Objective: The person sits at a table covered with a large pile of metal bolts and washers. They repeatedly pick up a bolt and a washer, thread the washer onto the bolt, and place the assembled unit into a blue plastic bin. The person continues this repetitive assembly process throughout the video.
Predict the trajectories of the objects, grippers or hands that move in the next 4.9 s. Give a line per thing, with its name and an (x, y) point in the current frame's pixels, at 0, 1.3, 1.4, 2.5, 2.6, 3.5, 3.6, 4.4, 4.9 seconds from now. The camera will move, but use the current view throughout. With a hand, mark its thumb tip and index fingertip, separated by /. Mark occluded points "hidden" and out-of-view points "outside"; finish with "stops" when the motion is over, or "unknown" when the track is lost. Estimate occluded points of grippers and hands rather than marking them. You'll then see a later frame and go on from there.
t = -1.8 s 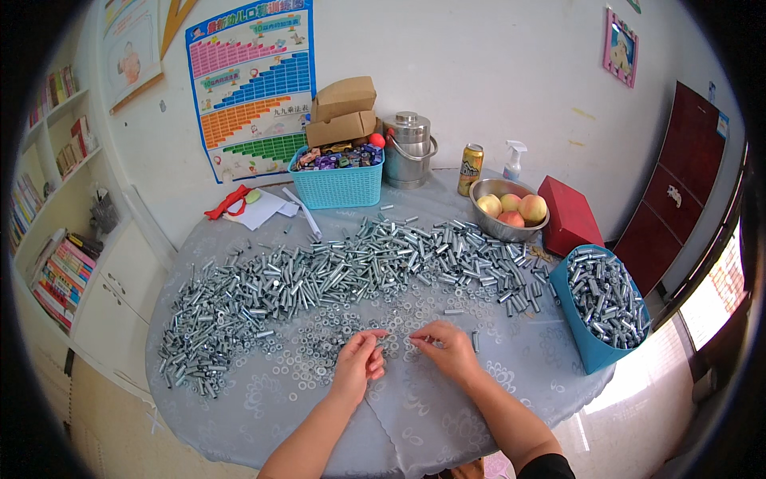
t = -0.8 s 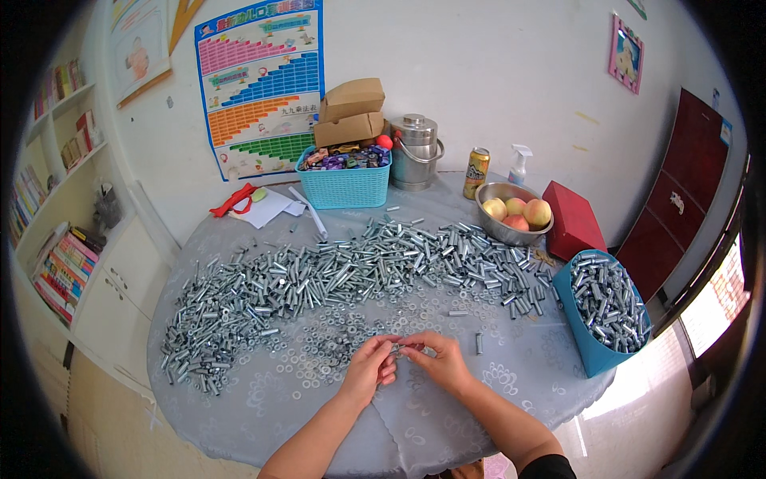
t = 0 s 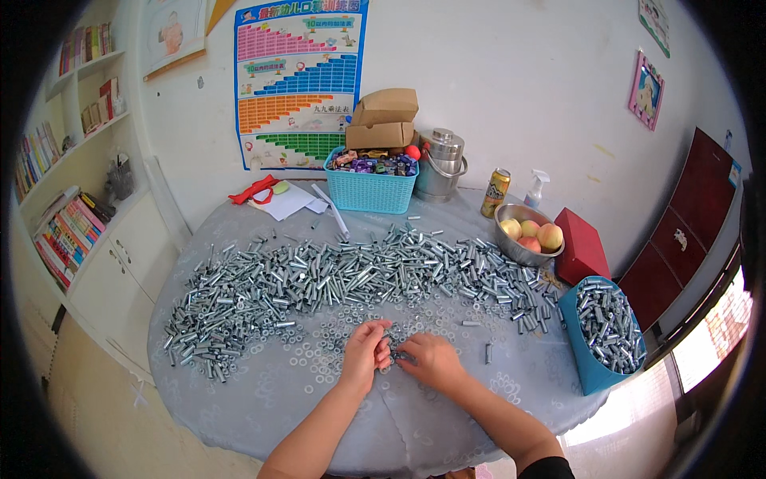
silver expansion bolt with sleeve: (385, 334) (404, 339) (403, 338) (481, 351) stops
silver metal sleeve: (470, 323) (470, 323) (470, 323) (470, 323) (470, 323) (468, 322) (470, 319) (446, 332) (442, 336)
small hex nut: (396, 353) (410, 341) (407, 341) (478, 349) (478, 349) hidden hidden hidden hidden
left hand: (381, 327)/(388, 326) (398, 339)/(403, 334) (397, 338)/(401, 333) (394, 340)/(396, 331) (389, 337)/(394, 331) (353, 296)/(357, 292) (355, 294)/(357, 292) (412, 336)/(413, 339) (413, 338)/(413, 343)
right hand: (403, 361)/(403, 352) (427, 338)/(416, 348) (427, 339)/(416, 349) (481, 335)/(481, 334) (491, 323)/(490, 319) (464, 328)/(466, 320) (462, 325)/(463, 317) (447, 337)/(450, 326) (444, 341)/(447, 329)

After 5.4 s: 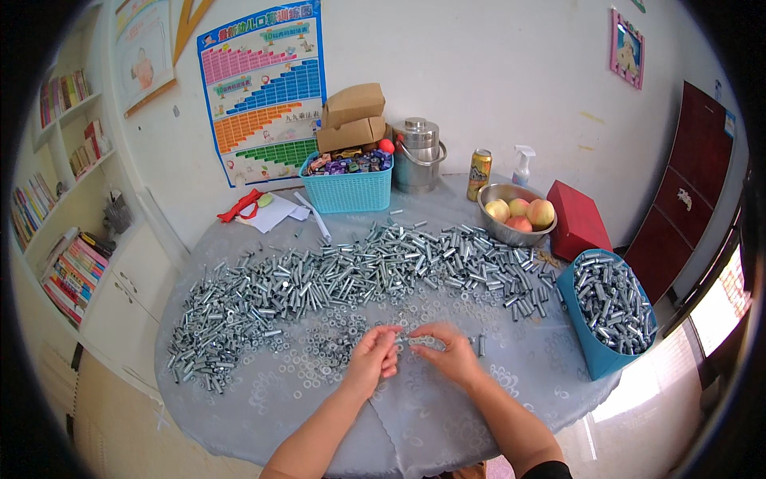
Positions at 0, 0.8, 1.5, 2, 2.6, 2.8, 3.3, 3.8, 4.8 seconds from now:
small hex nut: hidden hidden hidden hidden hidden hidden (390, 348) (401, 341) (410, 347)
left hand: (392, 335)/(401, 332) (394, 340)/(404, 341) (380, 329)/(383, 331) (380, 331)/(383, 333) (388, 336)/(390, 338) (389, 336)/(391, 337) (354, 321)/(360, 321) (375, 328)/(379, 331) (401, 341)/(407, 337)
right hand: (413, 348)/(415, 339) (419, 343)/(420, 339) (413, 341)/(412, 332) (412, 343)/(416, 338) (407, 339)/(407, 333) (407, 341)/(407, 333) (398, 353)/(394, 341) (403, 346)/(404, 335) (417, 334)/(421, 351)

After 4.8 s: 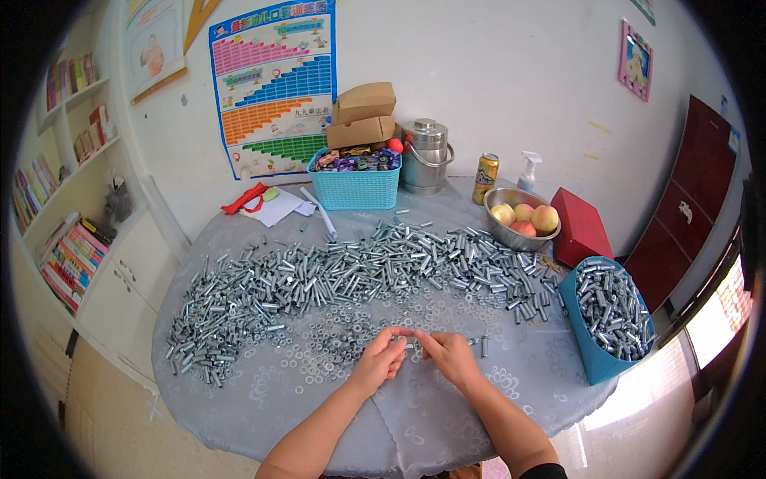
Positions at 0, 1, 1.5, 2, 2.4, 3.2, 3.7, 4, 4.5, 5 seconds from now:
silver metal sleeve: (405, 346) (394, 337) (427, 337) (468, 350) stops
silver threaded bolt: (409, 346) (403, 337) (430, 334) (475, 346) stops
silver metal sleeve: hidden hidden hidden hidden (509, 311) (459, 310) (421, 327) (391, 330) (392, 334) (392, 341)
silver threaded bolt: hidden hidden hidden hidden hidden (352, 285) (356, 319) (359, 330) (371, 335) (385, 342)
small hex nut: (414, 346) (405, 336) (432, 332) hidden hidden hidden hidden hidden hidden hidden
left hand: (406, 340)/(412, 336) (393, 332)/(400, 324) (406, 344)/(405, 324) (389, 335)/(395, 328) (359, 311)/(365, 308) (353, 288)/(347, 290) (360, 324)/(356, 319) (364, 335)/(359, 327) (373, 339)/(369, 331) (382, 347)/(386, 330)
right hand: (421, 333)/(424, 350) (430, 332)/(415, 339) (436, 327)/(430, 321) (474, 325)/(475, 324) (502, 315)/(513, 304) (470, 309)/(465, 301) (430, 330)/(427, 320) (401, 334)/(398, 324) (402, 338)/(399, 328) (400, 345)/(398, 334)

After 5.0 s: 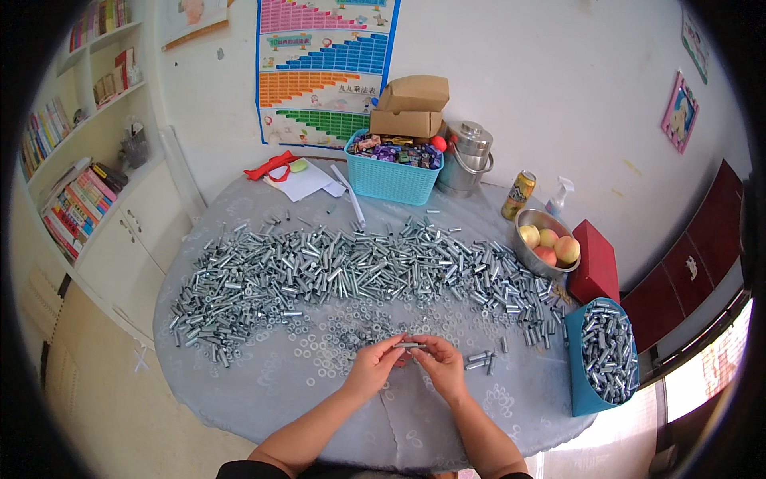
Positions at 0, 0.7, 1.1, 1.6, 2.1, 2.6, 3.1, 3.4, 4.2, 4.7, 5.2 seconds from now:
left hand: (398, 349)/(403, 333) (388, 341)/(395, 334) (394, 346)/(403, 343) (385, 339)/(394, 338) (385, 340)/(393, 339) (388, 343)/(396, 345) (383, 338)/(393, 340) (385, 339)/(394, 342) (398, 349)/(404, 350) (390, 343)/(396, 352) (387, 340)/(395, 348)
right hand: (416, 351)/(416, 340) (424, 354)/(428, 349) (426, 344)/(428, 340) (418, 349)/(420, 341) (419, 346)/(420, 345) (420, 342)/(416, 339) (416, 346)/(421, 337) (421, 342)/(422, 333) (427, 341)/(423, 350) stops

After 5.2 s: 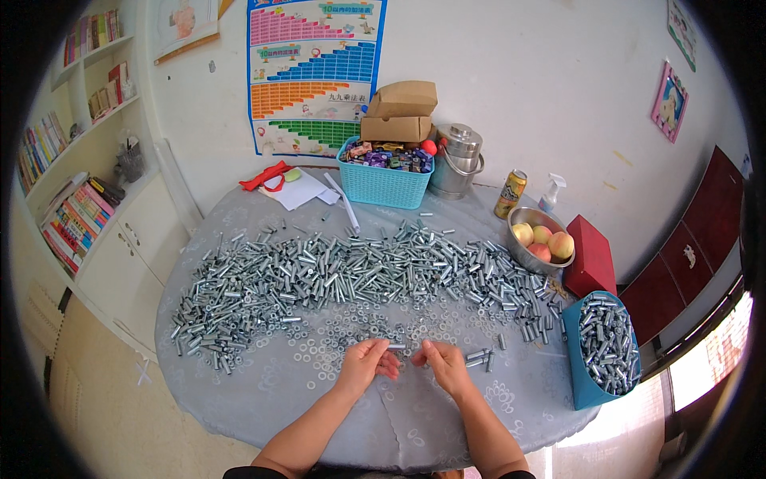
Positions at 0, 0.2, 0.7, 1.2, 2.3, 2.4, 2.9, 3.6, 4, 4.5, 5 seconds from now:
silver metal sleeve: (396, 346) (396, 344) (406, 352) (395, 345) (437, 368) (440, 370) (449, 366) (449, 366) (449, 366) (449, 366) hidden
silver threaded bolt: (393, 346) (392, 344) (403, 352) (391, 345) (435, 371) (438, 373) (447, 369) (447, 369) (447, 369) (447, 369) hidden
silver metal sleeve: hidden hidden hidden hidden hidden hidden (461, 334) (449, 324) (433, 337) (424, 338) (419, 341)
silver threaded bolt: hidden hidden hidden hidden hidden hidden hidden (399, 317) (402, 326) (405, 341) (410, 342)
small hex nut: (408, 347) (410, 345) (418, 353) (407, 345) (440, 360) (442, 362) (449, 355) (449, 355) hidden hidden hidden
left hand: (384, 341)/(393, 349) (382, 340)/(392, 348) (393, 348)/(400, 354) (381, 339)/(389, 349) (390, 340)/(384, 332) (379, 327)/(372, 321) (353, 300)/(339, 300) (390, 328)/(392, 325) (398, 337)/(401, 331) (399, 344)/(398, 337) (401, 343)/(403, 341)
right hand: (423, 346)/(416, 351) (417, 347)/(415, 341) (420, 350)/(418, 364) (426, 342)/(413, 347) (437, 347)/(437, 353) (437, 349)/(439, 355) (463, 335)/(468, 336) (450, 332)/(454, 315) (438, 339)/(437, 322) (433, 341)/(433, 330) (426, 346)/(429, 334)

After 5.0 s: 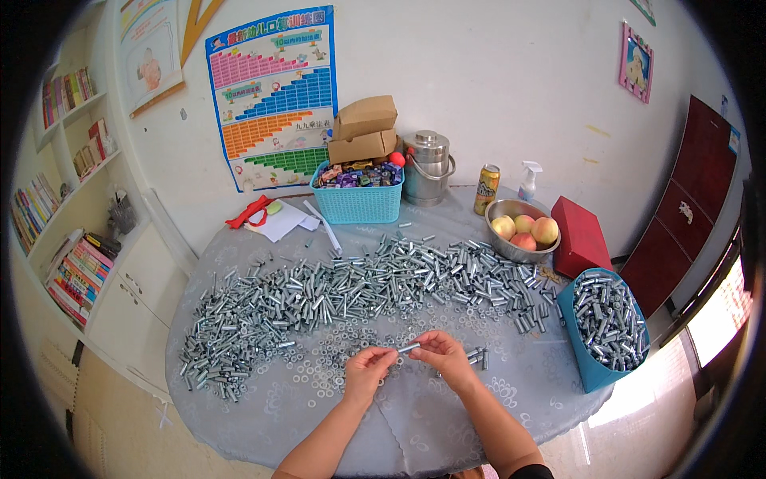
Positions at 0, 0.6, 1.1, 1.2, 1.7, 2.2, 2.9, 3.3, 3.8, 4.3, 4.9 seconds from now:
silver metal sleeve: (409, 348) (378, 343) (383, 349) (384, 350) (392, 357) (392, 358) (367, 331) (380, 337) (394, 347) stops
silver threaded bolt: (400, 351) hidden hidden hidden (397, 357) (395, 358) (363, 333) (376, 340) (390, 349) stops
small hex nut: hidden hidden hidden hidden hidden hidden hidden (394, 362) (408, 344) stops
left hand: (392, 353)/(394, 350) (374, 342)/(381, 342) (381, 346)/(387, 348) (381, 346)/(387, 350) (390, 354)/(393, 358) (388, 353)/(393, 355) (356, 337)/(358, 333) (368, 342)/(371, 340) (380, 349)/(383, 351) stops
right hand: (417, 352)/(418, 340) (408, 360)/(406, 350) (404, 366)/(404, 359) (405, 364)/(406, 359) (407, 358)/(405, 354) (405, 360)/(404, 352) (400, 365)/(401, 359) (394, 366)/(399, 358) (411, 351)/(411, 339) (411, 354)/(412, 345) (415, 349)/(408, 355)

